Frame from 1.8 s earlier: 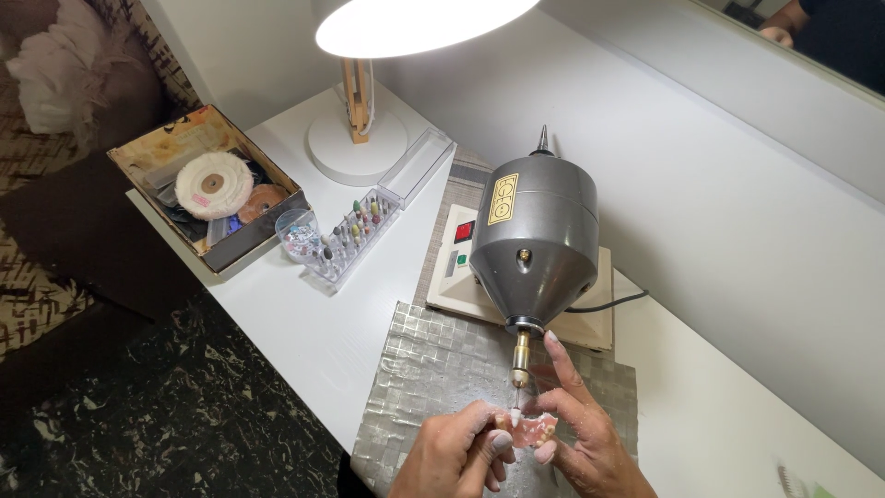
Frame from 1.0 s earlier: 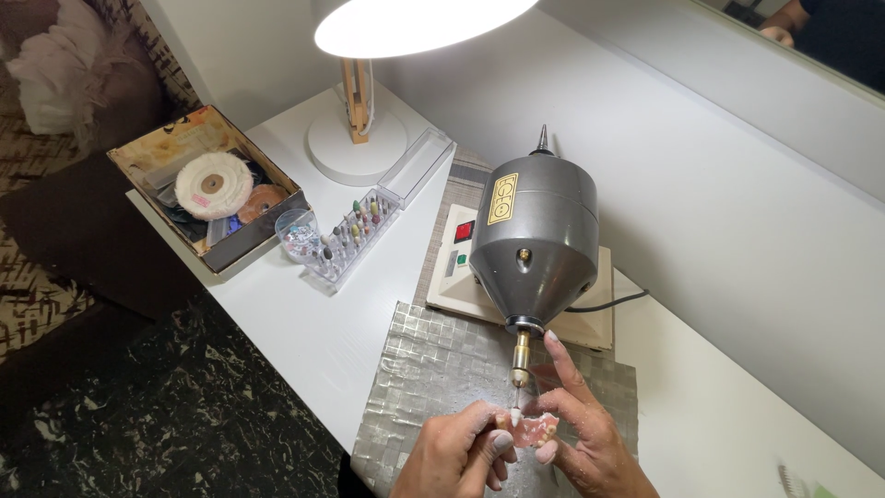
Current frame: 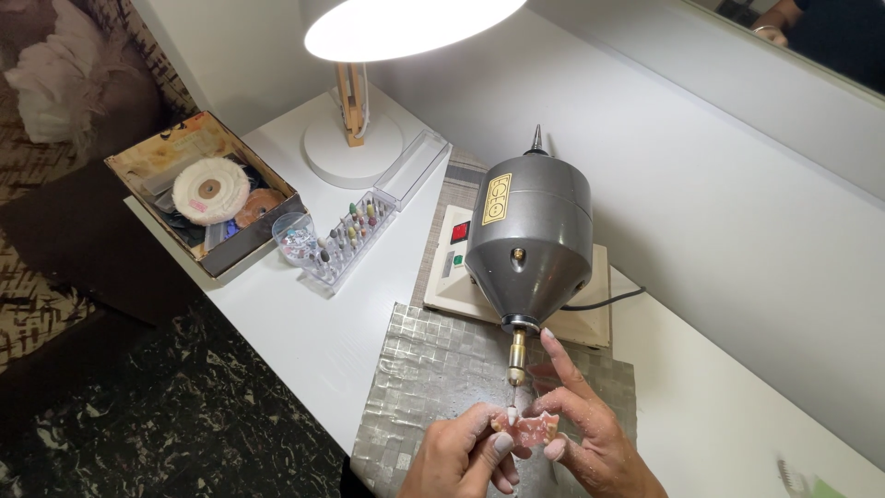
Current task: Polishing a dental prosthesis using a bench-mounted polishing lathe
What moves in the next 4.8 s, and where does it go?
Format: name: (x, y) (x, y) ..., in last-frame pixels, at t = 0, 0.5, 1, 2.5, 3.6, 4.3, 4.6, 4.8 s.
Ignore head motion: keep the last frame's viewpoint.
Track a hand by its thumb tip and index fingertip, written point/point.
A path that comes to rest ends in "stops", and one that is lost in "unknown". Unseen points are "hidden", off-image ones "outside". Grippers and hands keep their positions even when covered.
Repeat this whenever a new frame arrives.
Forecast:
pink denture with white teeth: (527, 430) (530, 431) (533, 430) (527, 429) (501, 423) stops
left hand: (512, 432)/(519, 450) (515, 431)/(525, 445) (518, 431)/(522, 452) (515, 429)/(511, 451) (500, 433)/(501, 418) (493, 419)/(500, 423) stops
right hand: (552, 448)/(533, 426) (555, 451)/(530, 424) (554, 448)/(537, 430) (545, 442)/(535, 438) (509, 438)/(503, 424) (524, 427)/(533, 353) stops

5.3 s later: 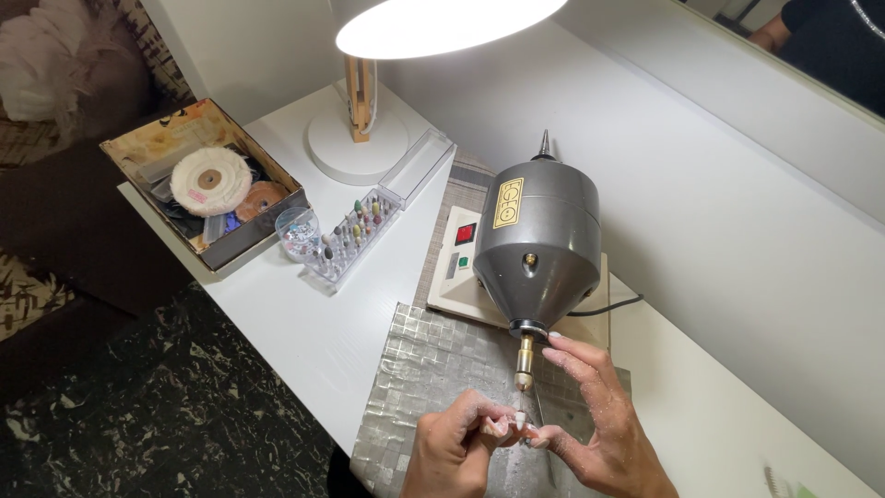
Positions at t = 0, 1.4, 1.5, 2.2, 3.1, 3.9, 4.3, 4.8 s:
left hand: (501, 421)/(511, 425) (498, 422)/(510, 426) (496, 425)/(510, 424) (499, 420)/(505, 426) (497, 418)/(500, 420) stops

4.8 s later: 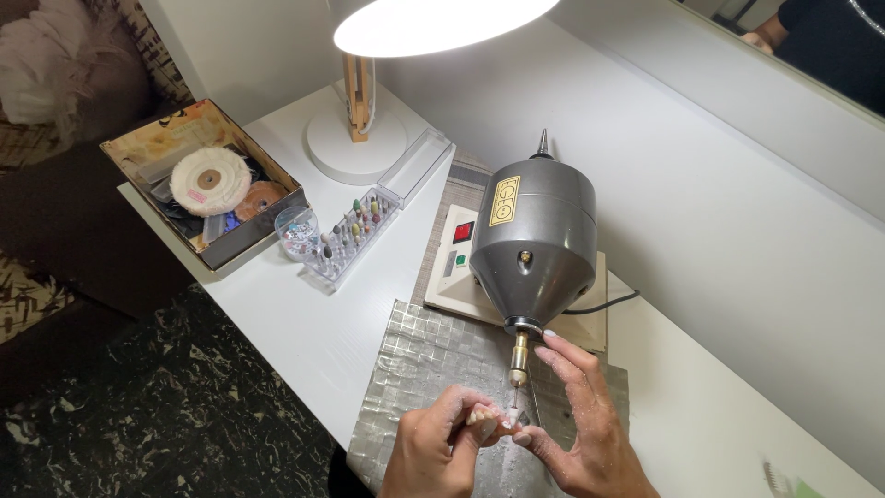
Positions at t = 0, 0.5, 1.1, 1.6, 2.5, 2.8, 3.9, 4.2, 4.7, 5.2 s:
left hand: (489, 412)/(492, 414) (495, 416)/(499, 419) (502, 413)/(506, 415) (494, 413)/(502, 403) (497, 418)/(502, 402) (497, 417)/(502, 398) stops

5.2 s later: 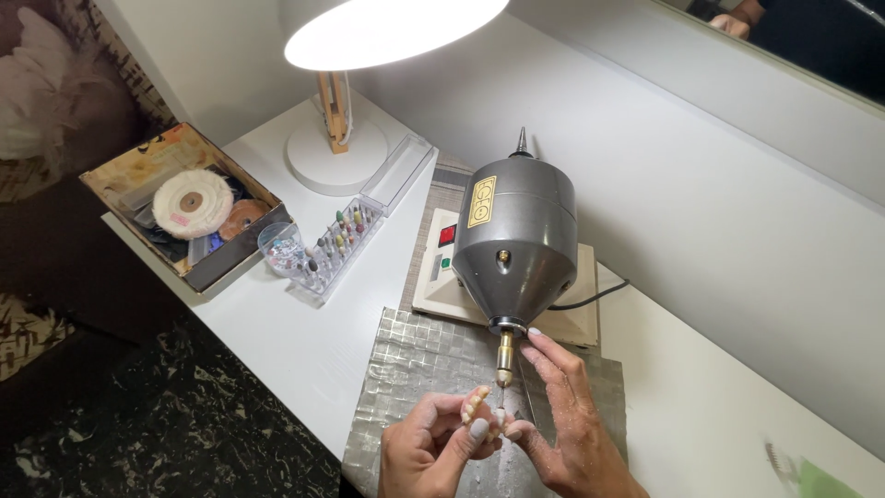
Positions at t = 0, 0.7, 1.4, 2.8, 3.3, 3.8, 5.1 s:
left hand: (484, 421)/(487, 398) (489, 422)/(491, 400) (491, 430)/(487, 413) (491, 431)/(491, 417) (487, 434)/(486, 418) (487, 433)/(481, 420) (479, 432)/(475, 415)

